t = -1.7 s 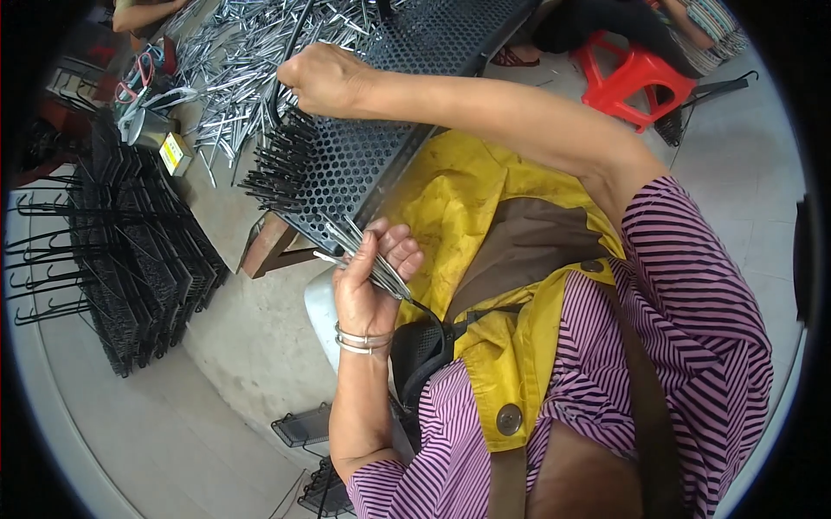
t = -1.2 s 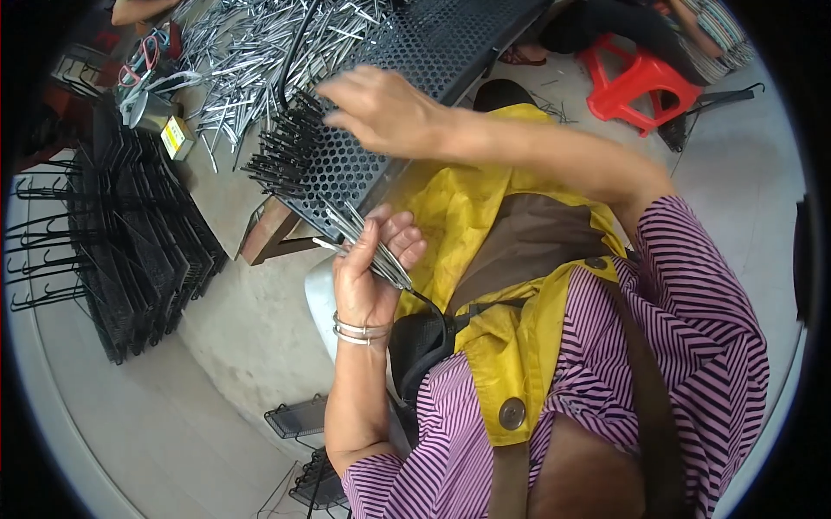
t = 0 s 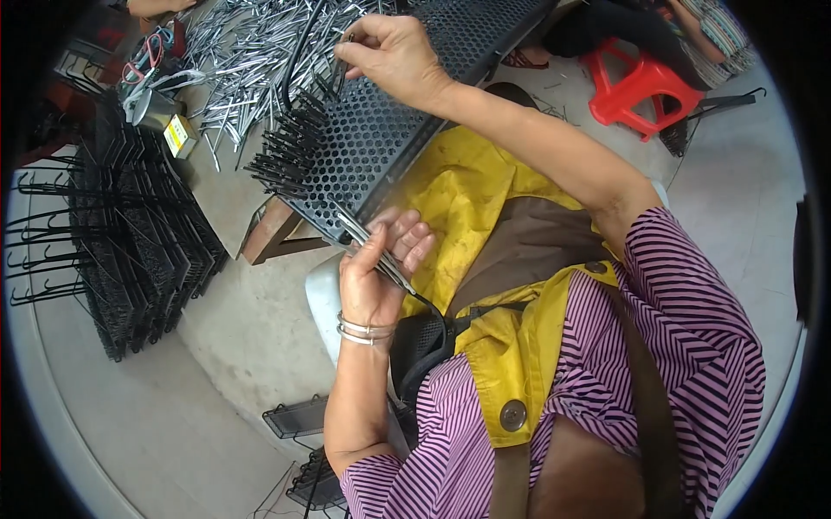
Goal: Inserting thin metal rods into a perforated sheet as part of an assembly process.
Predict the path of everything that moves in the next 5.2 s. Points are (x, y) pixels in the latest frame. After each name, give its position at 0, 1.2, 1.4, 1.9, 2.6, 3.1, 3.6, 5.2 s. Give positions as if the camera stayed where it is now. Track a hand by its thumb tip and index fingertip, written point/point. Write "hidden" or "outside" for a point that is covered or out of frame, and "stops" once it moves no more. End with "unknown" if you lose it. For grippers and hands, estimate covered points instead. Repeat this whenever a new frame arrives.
few thin metal rods: (339, 67) (290, 89) (281, 94) hidden hidden hidden hidden hidden
few thin metal rods: hidden hidden hidden hidden (395, 184) (371, 63) (347, 62) (311, 89)
right hand: (338, 48)/(342, 50) (309, 72)/(312, 71) (306, 81)/(306, 78) (354, 185)/(358, 164) (381, 161)/(384, 162) (370, 45)/(376, 48) (343, 52)/(347, 53) (316, 79)/(320, 73)

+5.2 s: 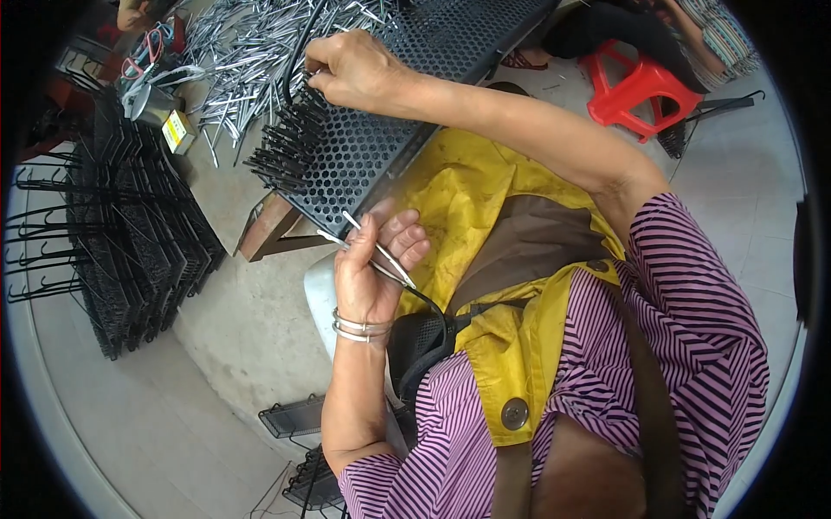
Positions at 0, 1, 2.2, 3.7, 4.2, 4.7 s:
few thin metal rods: (312, 84) (328, 92) (333, 82) (335, 82) (341, 69) (338, 59)
right hand: (317, 74)/(321, 68) (333, 100)/(336, 81) (348, 81)/(321, 54) (335, 80)/(332, 66) (338, 56)/(338, 48) (323, 37)/(325, 22)

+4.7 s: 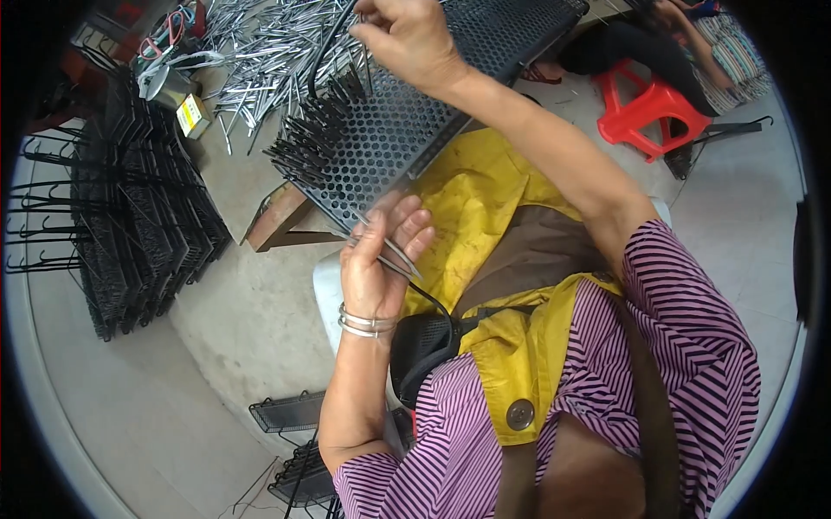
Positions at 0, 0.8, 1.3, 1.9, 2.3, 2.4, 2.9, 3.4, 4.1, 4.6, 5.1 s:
few thin metal rods: (365, 58) (352, 87) hidden hidden hidden hidden hidden hidden hidden hidden hidden
thin metal rod: hidden (364, 191) (364, 187) (368, 184) (387, 184) (384, 173) (345, 75) (325, 84) hidden hidden hidden
thin metal rod: hidden hidden hidden hidden hidden hidden (396, 242) (399, 238) (398, 239) (374, 122) (324, 105)
left hand: (373, 212)/(394, 196) (377, 216)/(396, 207) (378, 214)/(399, 206) (382, 214)/(404, 207) (395, 221)/(419, 215) (389, 218)/(414, 209) (378, 222)/(400, 208) (384, 215)/(403, 203) (386, 216)/(407, 203) (396, 218)/(419, 205) (399, 220)/(423, 206)
right hand: (353, 35)/(356, 21) (356, 89)/(362, 81) (362, 81)/(352, 65) (367, 99)/(356, 81) (377, 168)/(371, 156) (380, 147)/(372, 134) (350, 73)/(346, 59) (351, 79)/(346, 77) (363, 188)/(363, 171) (360, 72)/(373, 66) (322, 101)/(330, 87)

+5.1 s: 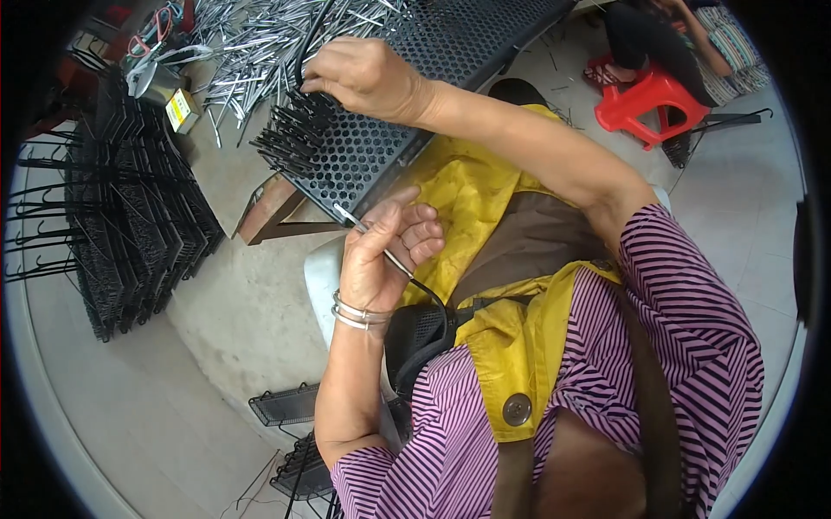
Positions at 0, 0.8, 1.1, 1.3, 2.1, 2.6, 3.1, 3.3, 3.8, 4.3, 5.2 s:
small bundle of thin metal rods: (375, 241) (383, 248) (375, 244) (384, 242) (395, 77) (361, 62) (315, 92) hidden hidden hidden hidden
left hand: (390, 208)/(415, 193) (406, 220)/(420, 200) (401, 218)/(418, 204) (411, 225)/(426, 214) (419, 224)/(422, 201) (415, 219)/(422, 199) (407, 219)/(415, 200) (406, 222)/(414, 203) (375, 218)/(387, 207) (381, 219)/(389, 207) (270, 179)/(279, 168)
right hand: (306, 88)/(314, 72) (308, 111)/(313, 98) (338, 181)/(356, 163) (374, 225)/(375, 210) (409, 44)/(416, 41) (369, 42)/(375, 29) (340, 82)/(342, 81) (330, 82)/(331, 80) (323, 88)/(325, 89) (325, 99)/(322, 94) (421, 128)/(439, 118)

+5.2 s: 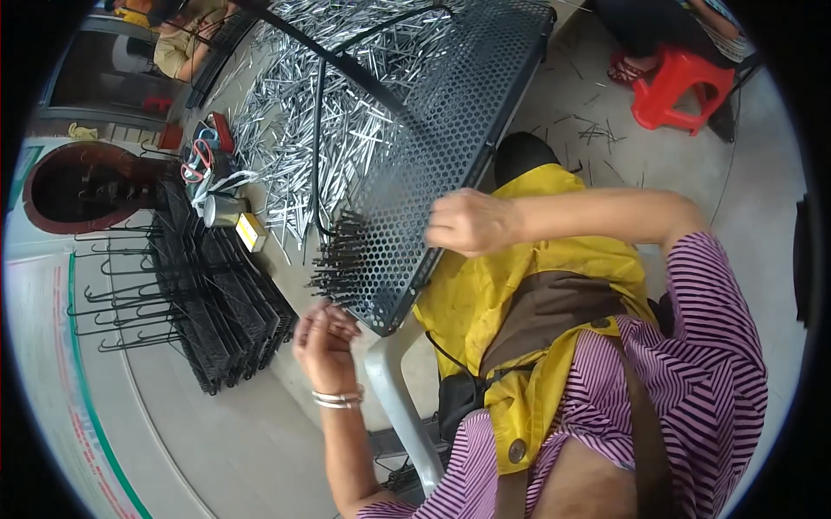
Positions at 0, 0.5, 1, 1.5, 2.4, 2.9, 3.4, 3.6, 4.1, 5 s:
large bundle of thin metal rods: hidden hidden hidden hidden hidden (334, 97) (306, 81) (296, 91) (304, 125) (288, 105)
left hand: (325, 313)/(332, 299) (301, 163)/(296, 157) (326, 65)/(316, 62) (349, 46)/(326, 48) (340, 137)/(331, 94) (340, 110)/(325, 90) (304, 99)/(294, 88) (289, 101)/(288, 89) (307, 127)/(307, 117) (297, 121)/(296, 113)
right hand: (432, 244)/(444, 234) (508, 192)/(512, 185) (530, 208)/(515, 194) (528, 230)/(512, 218) (517, 193)/(510, 187) (518, 193)/(507, 184) (507, 193)/(499, 185) (505, 194)/(503, 190) (508, 190)/(504, 188) (510, 187)/(510, 186)

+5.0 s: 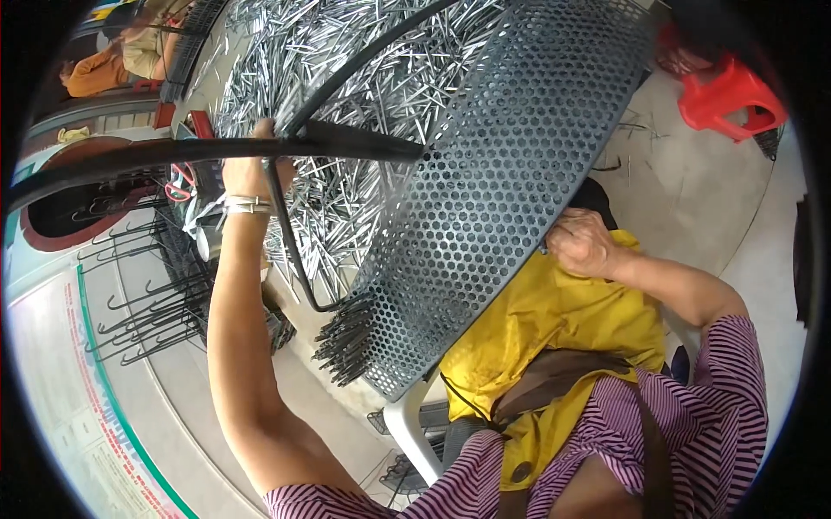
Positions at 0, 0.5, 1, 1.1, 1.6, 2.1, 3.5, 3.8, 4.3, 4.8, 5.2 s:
large bundle of thin metal rods: (269, 123) (235, 152) (199, 227) (190, 255) (230, 385) (458, 426) (459, 395) (457, 396) (441, 407) (431, 415) (430, 412)
few thin metal rods: hidden hidden hidden hidden hidden hidden (391, 323) (363, 332) (350, 326) (335, 314) (348, 315)
left hand: (284, 144)/(282, 131) (254, 173)/(248, 157) (192, 206)/(195, 197) (186, 242)/(189, 225) (225, 384)/(215, 354) (487, 438)/(488, 396) (484, 406)/(483, 391) (482, 407)/(480, 393) (472, 417)/(468, 405) (463, 424)/(458, 412) (463, 424)/(458, 410)
right hand: (556, 239)/(557, 240) (556, 239)/(560, 238) (553, 230)/(555, 229) (552, 230)/(556, 227) (511, 338)/(512, 334) (434, 422)/(413, 340) (378, 320)/(369, 304) (363, 334)/(351, 324) (348, 329)/(342, 318) (337, 316)/(337, 305) (362, 317)/(354, 311)

